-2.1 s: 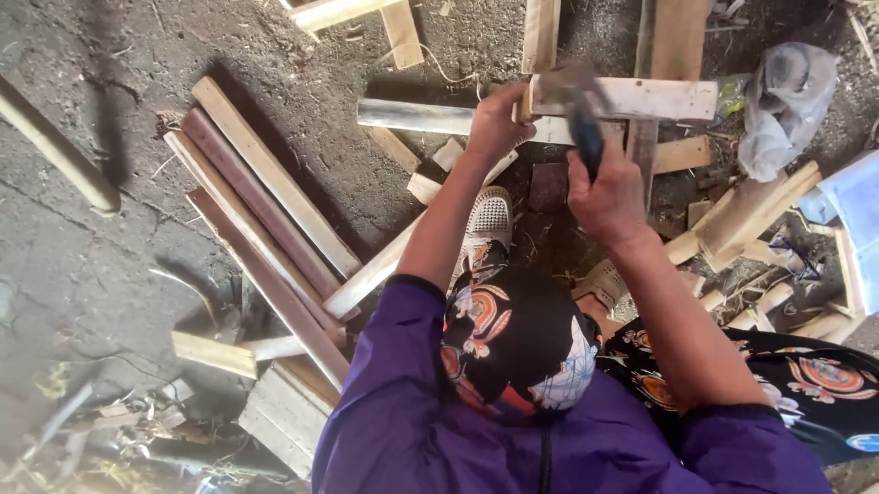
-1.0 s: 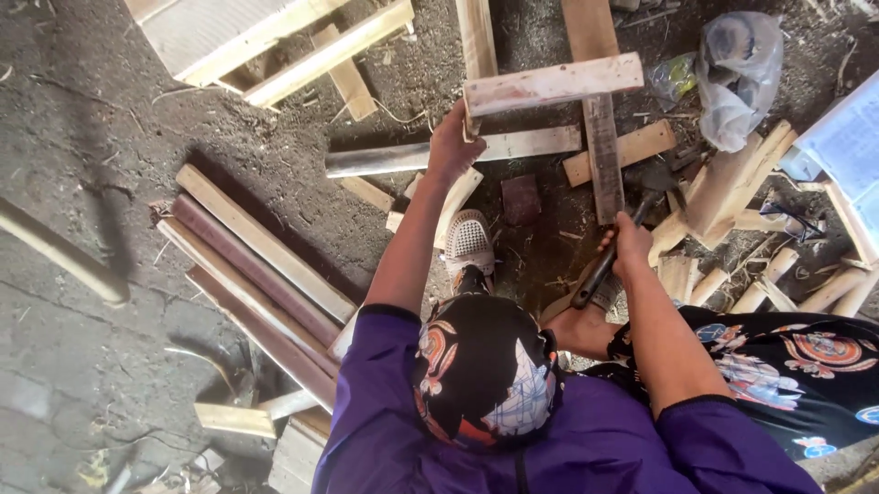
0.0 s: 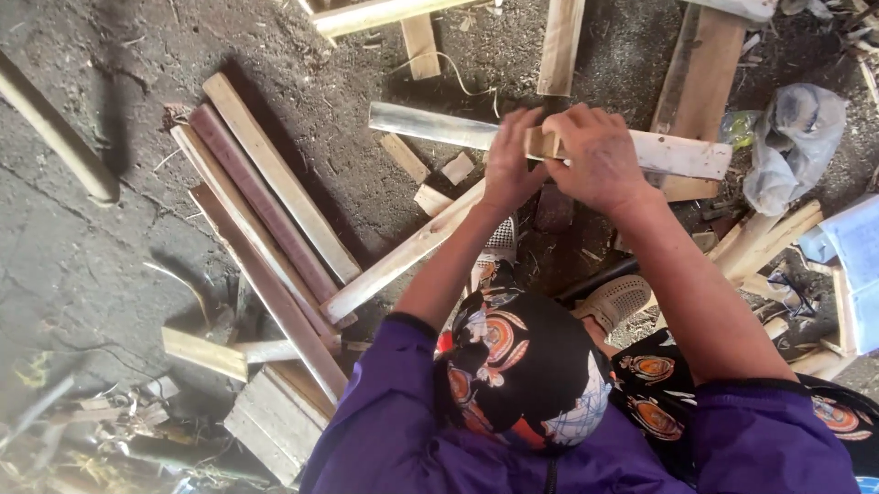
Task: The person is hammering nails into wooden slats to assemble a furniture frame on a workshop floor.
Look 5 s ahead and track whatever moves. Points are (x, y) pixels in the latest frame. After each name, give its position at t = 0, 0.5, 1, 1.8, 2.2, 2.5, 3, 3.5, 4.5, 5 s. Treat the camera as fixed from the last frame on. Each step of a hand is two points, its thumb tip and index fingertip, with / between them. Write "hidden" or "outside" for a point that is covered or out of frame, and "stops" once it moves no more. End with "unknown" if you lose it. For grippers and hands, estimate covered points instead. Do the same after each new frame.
partly assembled wooden frame: (577, 145) (583, 154) (553, 141) (501, 150) (499, 157) (502, 157) (503, 151) (457, 152) (402, 164) (408, 168)
left hand: (537, 161)/(532, 115) (473, 127)/(472, 125) (446, 18)/outside outside outside outside outside outside outside (342, 28)/outside
right hand: (550, 164)/(548, 134) (598, 175)/(602, 146) (560, 186)/(584, 162) (496, 189)/(514, 165) (672, 182)/(687, 151) (691, 204)/(698, 173) (631, 153)/(697, 108) (599, 126)/(638, 96) (554, 156)/(591, 111) (590, 217)/(596, 198)

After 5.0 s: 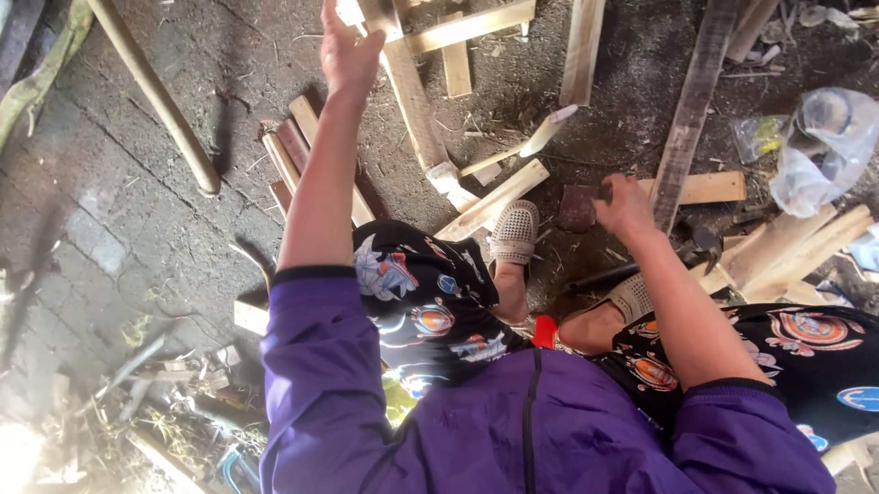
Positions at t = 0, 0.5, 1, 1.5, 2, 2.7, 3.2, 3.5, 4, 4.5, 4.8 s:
claw hammer with dark handle: (621, 273) (621, 273) (621, 273) (621, 273) (621, 273) (621, 273) (621, 273) (621, 273) (621, 273) (621, 273) (654, 268)
pale wooden slat with dark knot: (481, 210) (481, 210) (481, 210) (451, 264) (486, 267) (524, 302) (592, 257) (592, 228) (598, 202) (592, 194) (604, 196)
left hand: (381, 38)/outside (402, 178)/(381, 141) (423, 260)/(412, 240) (444, 286)/(430, 261) (440, 293)/(447, 278) (437, 317)/(454, 319) (499, 263)/(507, 263) (498, 256)/(506, 231) (494, 240)/(510, 225) (521, 235)/(520, 210) (539, 232)/(541, 208)
right hand: (597, 202)/(604, 186) (604, 268)/(616, 260) (603, 276)/(618, 268) (600, 301)/(602, 281) (595, 268)/(610, 255) (706, 185)/(708, 168) (722, 147)/(741, 126) (702, 137)/(717, 117) (779, 134)/(717, 128) (659, 253)/(685, 262) (652, 254)/(675, 266)

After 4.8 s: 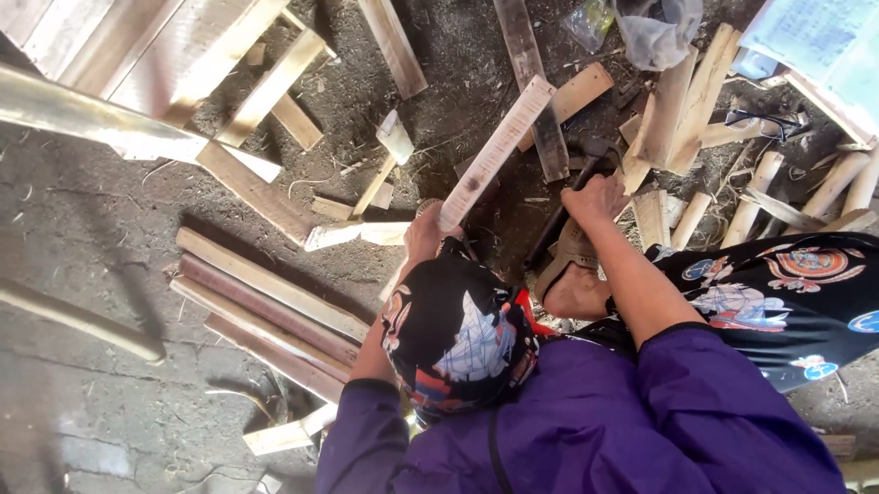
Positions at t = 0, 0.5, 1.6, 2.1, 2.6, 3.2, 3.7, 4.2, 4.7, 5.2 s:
claw hammer with dark handle: (570, 206) (588, 188) (603, 44) (596, 21) outside outside outside (594, 58) (603, 84) (613, 55)
pale wooden slat with dark knot: (474, 182) (488, 153) (487, 142) (486, 142) (487, 141) (484, 134) (480, 130) (483, 136) stops
left hand: (456, 231)/(447, 208) (475, 197)/(463, 175) (473, 184)/(463, 148) (473, 180)/(462, 143) (468, 178)/(460, 142) (467, 177)/(458, 137) (463, 175)/(456, 137) (474, 179)/(464, 143) stops
right hand: (565, 191)/(592, 189) (581, 173)/(596, 174) (587, 77)/(595, 76) (586, 63)/(594, 65) (597, 42)/(603, 45) (597, 43)/(605, 37) (586, 44)/(591, 45) (586, 94)/(590, 112) (599, 106)/(597, 122) (594, 94)/(594, 107)

